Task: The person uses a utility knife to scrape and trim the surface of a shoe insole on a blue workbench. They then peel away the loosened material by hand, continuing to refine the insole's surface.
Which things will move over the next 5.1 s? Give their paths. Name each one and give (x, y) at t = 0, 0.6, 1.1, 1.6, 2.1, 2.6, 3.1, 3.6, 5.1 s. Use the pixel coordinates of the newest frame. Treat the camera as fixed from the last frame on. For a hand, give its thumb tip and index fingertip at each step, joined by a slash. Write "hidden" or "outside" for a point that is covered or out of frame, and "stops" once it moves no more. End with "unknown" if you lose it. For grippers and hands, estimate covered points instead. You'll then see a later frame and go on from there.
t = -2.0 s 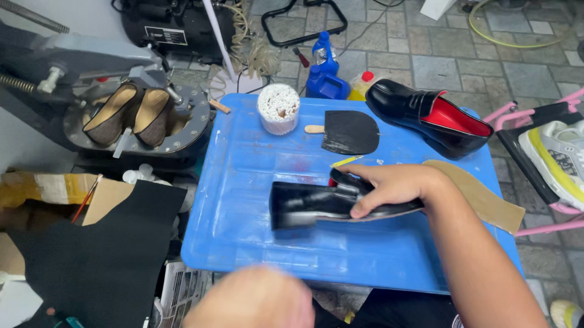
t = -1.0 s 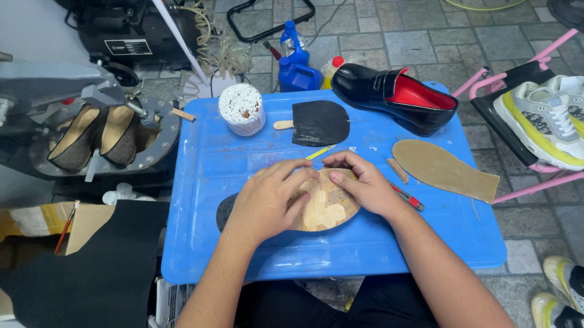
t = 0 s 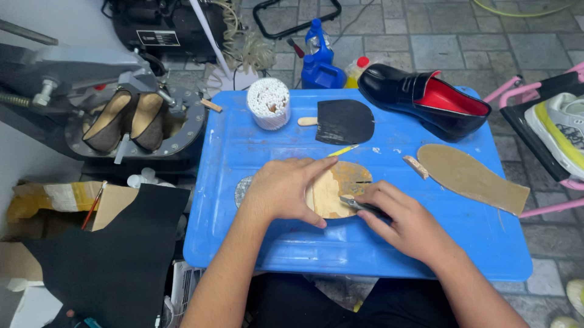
right hand: (362, 216)/(359, 201) (357, 212)/(358, 201) (355, 210)/(345, 193) (355, 208)/(341, 192) (357, 209)/(344, 193) (355, 207)/(341, 192) (357, 207)/(343, 190) (355, 206)/(342, 191) (354, 203)/(343, 190)

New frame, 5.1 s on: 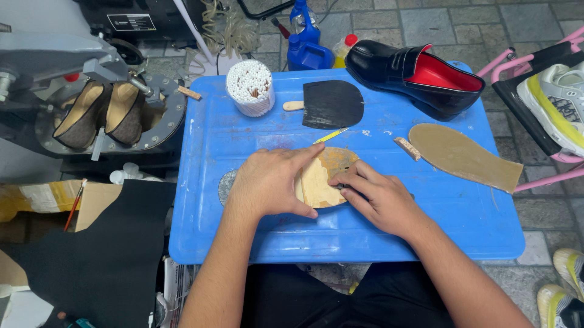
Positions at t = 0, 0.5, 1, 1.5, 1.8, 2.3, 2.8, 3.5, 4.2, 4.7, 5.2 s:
black loafer with worn tan sole: (300, 180) (300, 179) (292, 186) (292, 186) (291, 185) (300, 186) (286, 181) (286, 182) (297, 178) stops
red and silver utility knife: (367, 193) (380, 174) (376, 178) hidden hidden hidden hidden hidden hidden (386, 164) (364, 194)
left hand: (310, 221)/(320, 143) (320, 199)/(324, 153) (326, 195)/(328, 188) (347, 197)/(341, 180) (344, 194)/(338, 172) (319, 176)/(319, 170) (323, 187)/(321, 181) (321, 193)/(321, 186) (308, 216)/(319, 158) (300, 220)/(318, 144) (303, 220)/(318, 146)
right hand: (344, 195)/(332, 181) (366, 175)/(365, 155) (350, 180)/(347, 150) (351, 177)/(344, 154) (345, 178)/(342, 151) (343, 171)/(339, 150) (341, 170)/(338, 151) (341, 172)/(338, 155) (344, 167)/(344, 151) (378, 164)/(382, 153) (341, 200)/(340, 189)

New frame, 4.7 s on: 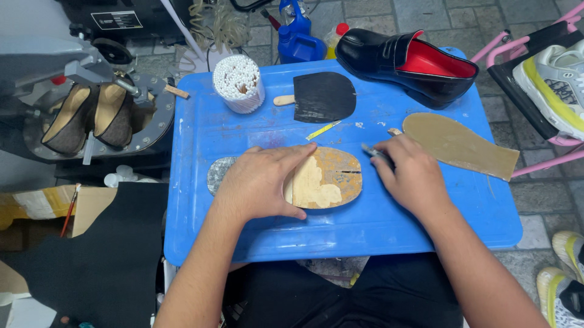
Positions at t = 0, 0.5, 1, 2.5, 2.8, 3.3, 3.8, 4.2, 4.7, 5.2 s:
red and silver utility knife: (383, 161) (361, 194) (364, 188) stops
right hand: (375, 161)/(379, 150) (338, 200)/(337, 189) (338, 198)/(335, 188) (335, 197)/(335, 187) (336, 196)/(334, 182) (336, 195)/(328, 184) (336, 193)/(329, 180) (340, 197)/(331, 182) (338, 195)/(327, 182) (340, 190)/(329, 177)

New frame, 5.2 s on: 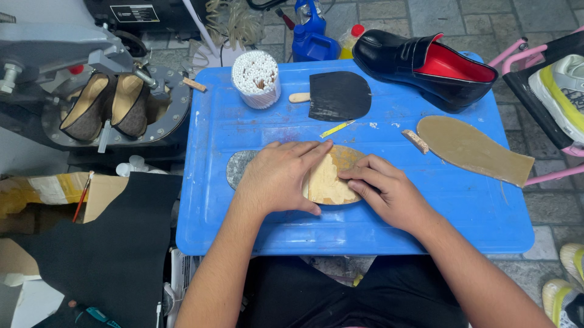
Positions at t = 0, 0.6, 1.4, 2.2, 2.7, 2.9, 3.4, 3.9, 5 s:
black loafer with worn tan sole: (306, 175) (297, 183) (296, 174) (299, 178) (294, 181) stops
red and silver utility knife: (378, 187) (421, 179) stops
left hand: (314, 219)/(327, 141) (335, 195)/(335, 189) (341, 183)/(338, 173) (332, 183)/(333, 171) (336, 179)/(329, 166) (336, 176)/(329, 163) (340, 172)/(334, 158) (329, 175)/(327, 172) (334, 173)/(330, 162)
right hand: (351, 186)/(340, 173) (370, 173)/(367, 153) (354, 174)/(362, 145) (348, 184)/(355, 173) (344, 178)/(350, 171) (342, 178)/(350, 169) (335, 177)/(343, 163) (349, 164)/(357, 158) (349, 166)/(354, 155)

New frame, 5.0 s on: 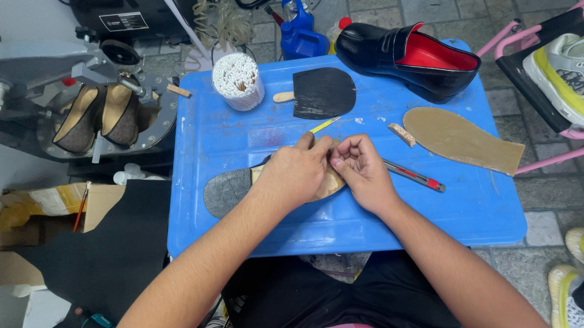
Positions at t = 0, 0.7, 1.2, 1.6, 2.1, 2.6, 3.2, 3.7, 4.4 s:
black loafer with worn tan sole: (277, 179) (282, 185) (282, 182) (285, 186) (279, 183) (272, 173) (278, 178) (280, 175) (276, 168)
left hand: (320, 169)/(316, 158) (321, 174)/(320, 171) (323, 170)/(315, 162) (315, 177)/(323, 155) (320, 181)/(323, 165) (316, 158)/(315, 139) (317, 145)/(313, 141) (313, 168)/(312, 159) (318, 149)/(317, 132)
right hand: (335, 162)/(339, 150) (338, 162)/(342, 152) (340, 174)/(337, 131) (339, 179)/(337, 141) (333, 177)/(339, 119) (325, 165)/(331, 139) (317, 158)/(329, 135) (340, 136)/(346, 123) (326, 150)/(331, 123)

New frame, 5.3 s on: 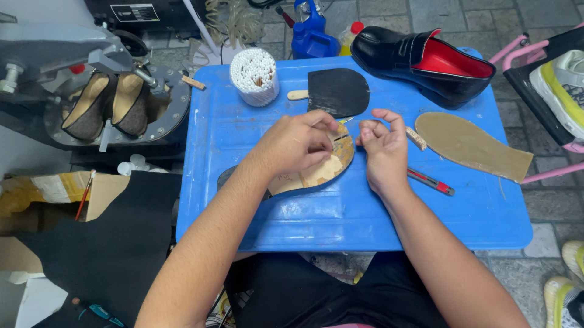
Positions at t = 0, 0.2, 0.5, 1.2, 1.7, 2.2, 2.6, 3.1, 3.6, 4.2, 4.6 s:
black loafer with worn tan sole: (292, 171) (294, 169) (283, 167) (287, 173) (288, 168) (287, 164) (288, 179) (286, 190) (283, 186) (287, 185) (288, 188)
left hand: (327, 157)/(328, 150) (328, 155)/(323, 149) (330, 149)/(325, 138) (321, 122)/(313, 119) (326, 155)/(322, 153) (339, 162)/(340, 149) (332, 154)/(341, 138) (320, 175)/(324, 164) (325, 169)/(328, 151) (324, 166)/(328, 155) (323, 141)/(321, 137)
right hand: (362, 129)/(374, 112) (353, 132)/(358, 116) (343, 140)/(346, 122) (336, 151)/(341, 131) (343, 150)/(351, 125) (340, 154)/(354, 119) (336, 165)/(350, 120) (334, 173)/(335, 140) (334, 171)/(338, 140) (327, 170)/(359, 116) (324, 168)/(340, 130)

